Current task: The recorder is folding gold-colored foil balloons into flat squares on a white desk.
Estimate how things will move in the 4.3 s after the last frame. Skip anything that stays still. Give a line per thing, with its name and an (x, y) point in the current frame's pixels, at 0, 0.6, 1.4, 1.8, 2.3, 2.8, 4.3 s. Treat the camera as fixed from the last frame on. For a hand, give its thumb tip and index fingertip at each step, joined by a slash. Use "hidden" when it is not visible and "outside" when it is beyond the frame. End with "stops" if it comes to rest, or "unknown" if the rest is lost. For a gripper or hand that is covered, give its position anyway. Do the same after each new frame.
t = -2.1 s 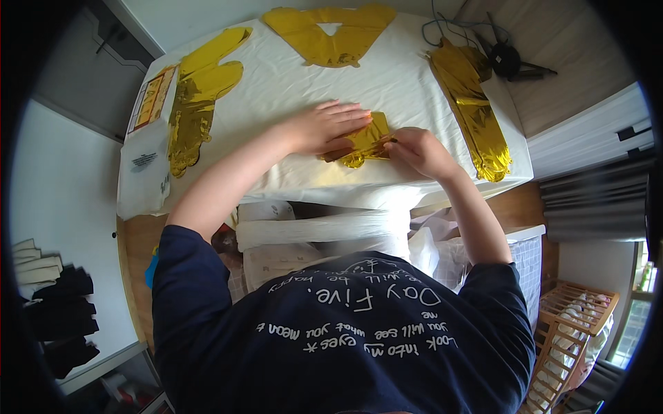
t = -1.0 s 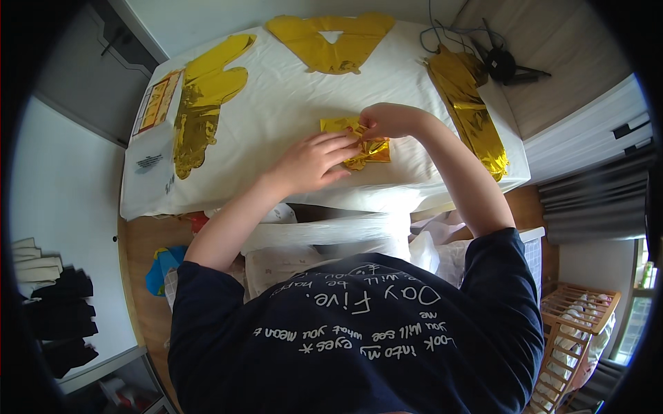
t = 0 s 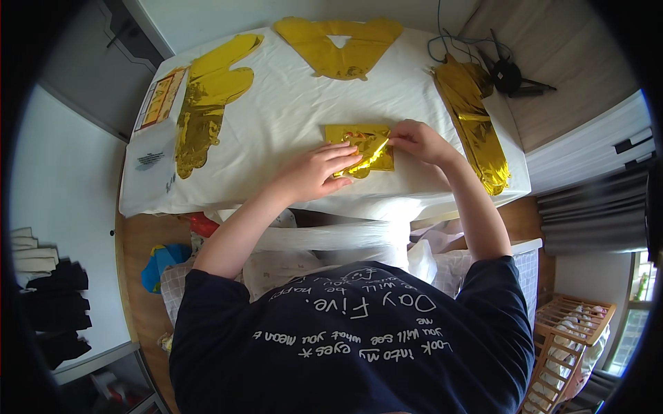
left hand: (348, 184)/(359, 158) (347, 179)/(355, 161) (360, 164)/(371, 152) (359, 164)/(373, 150) (359, 167)/(374, 146) (361, 167)/(373, 144) (340, 197)/(345, 169)
right hand: (391, 143)/(388, 138) (383, 142)/(386, 145) (383, 139)/(389, 141) (399, 145)/(395, 138) (390, 139)/(391, 137) (382, 167)/(378, 143) (400, 178)/(390, 163)

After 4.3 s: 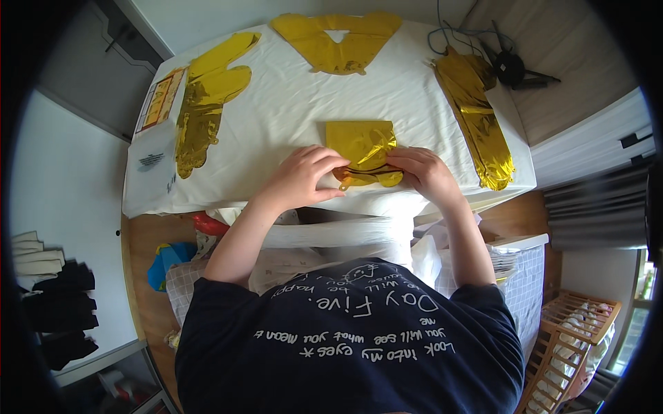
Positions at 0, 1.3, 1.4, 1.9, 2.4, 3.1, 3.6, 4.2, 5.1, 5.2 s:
left hand: (340, 193)/(344, 165) (351, 158)/(351, 134) (352, 161)/(353, 138) (339, 172)/(353, 161) (355, 150)/(341, 147) (353, 143)/(350, 115) (378, 194)/(369, 149) (384, 180)/(370, 132) (378, 202)/(360, 150) (377, 202)/(360, 151)
right hand: (401, 173)/(391, 159) (390, 149)/(393, 147) (394, 157)/(396, 153) (400, 172)/(389, 157) (382, 158)/(389, 150) (378, 140)/(387, 148) (377, 141)/(387, 148) (377, 141)/(389, 149) (384, 147)/(396, 126) (375, 171)/(377, 145)

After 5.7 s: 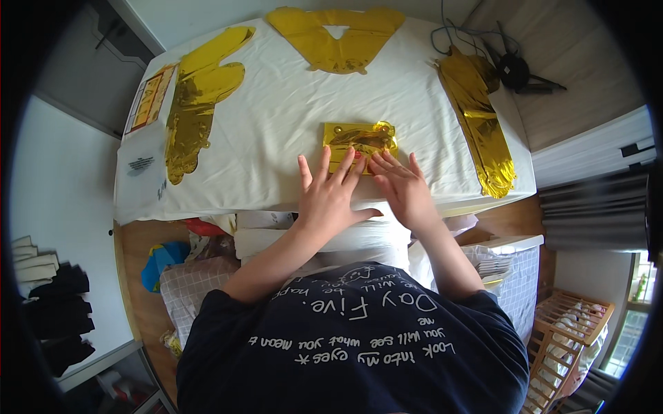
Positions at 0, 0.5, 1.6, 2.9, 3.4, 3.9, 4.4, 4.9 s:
right hand: (379, 178)/(373, 159) (347, 167)/(341, 139) (383, 154)/(395, 139) (382, 140)/(378, 139) (373, 143)/(368, 134) (371, 142)/(363, 126) (405, 145)/(397, 139) (385, 137)/(379, 129)

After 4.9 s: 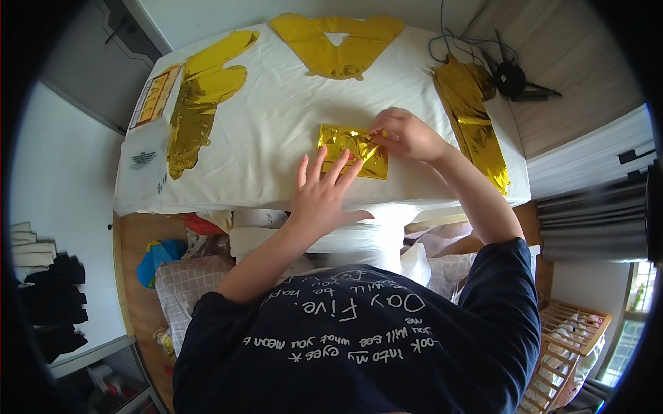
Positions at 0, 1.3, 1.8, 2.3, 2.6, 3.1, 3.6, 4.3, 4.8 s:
folded gold foil balloon: (353, 151) (353, 147) (354, 152) (352, 155) (349, 164) stops
right hand: (380, 142)/(374, 134) (368, 180)/(362, 145) (366, 158)/(369, 154) (369, 159)/(371, 150) (374, 164)/(368, 156) (375, 173)/(367, 162) (360, 169)/(359, 157) (352, 195)/(350, 178) (355, 174)/(357, 168)

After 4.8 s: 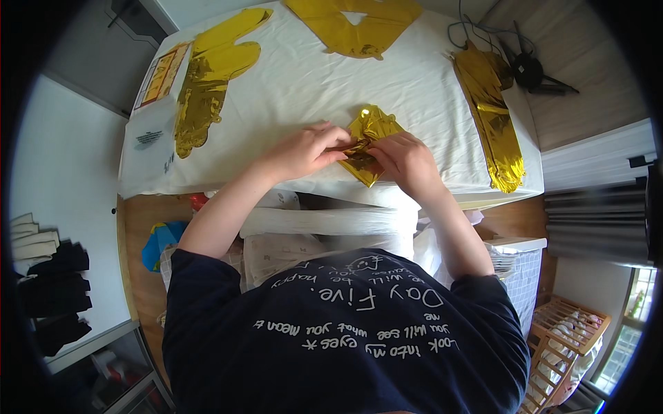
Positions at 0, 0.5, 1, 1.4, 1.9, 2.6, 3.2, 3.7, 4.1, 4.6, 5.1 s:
folded gold foil balloon: (370, 144) (369, 144) (369, 143) (368, 144) (368, 145) (366, 143) (366, 143) (371, 144) (370, 144) (366, 139) (356, 152)
left hand: (343, 152)/(346, 142) (348, 160)/(343, 147) (349, 148)/(344, 143) (346, 157)/(341, 138) (343, 151)/(339, 147) (375, 202)/(374, 165) (379, 197)/(364, 152) (369, 188)/(367, 153) unknown
right hand: (374, 155)/(376, 149) (373, 149)/(379, 147) (372, 158)/(378, 154) (372, 151)/(379, 152) (375, 152)/(380, 153) (375, 152)/(379, 153) (377, 151)/(379, 138) (398, 135)/(398, 123) (388, 134)/(381, 117) (379, 156)/(373, 127) (366, 176)/(365, 147)

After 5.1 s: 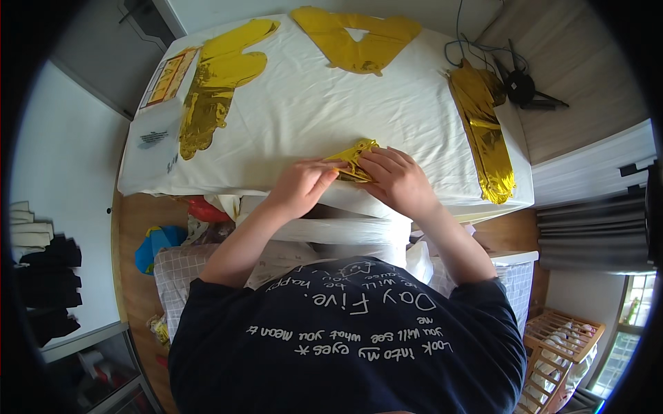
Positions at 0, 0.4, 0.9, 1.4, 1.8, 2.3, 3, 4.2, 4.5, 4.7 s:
folded gold foil balloon: (354, 162) (345, 143) (356, 132) (355, 134) (359, 140) (363, 142) stops
left hand: (337, 172)/(342, 169) (329, 116)/(323, 139) (349, 112)/(339, 109) (339, 119)/(330, 89) (358, 143)/(370, 110) (363, 156)/(371, 118) (364, 159)/(377, 125) (364, 162)/(381, 127) unknown
right hand: (362, 186)/(362, 158) (366, 154)/(376, 150) (367, 136)/(365, 136) (362, 137)/(362, 134) (364, 141)/(361, 129) (385, 138)/(393, 117) (387, 142)/(390, 124) (369, 203)/(366, 166) (371, 189)/(373, 166) (368, 172)/(374, 159)

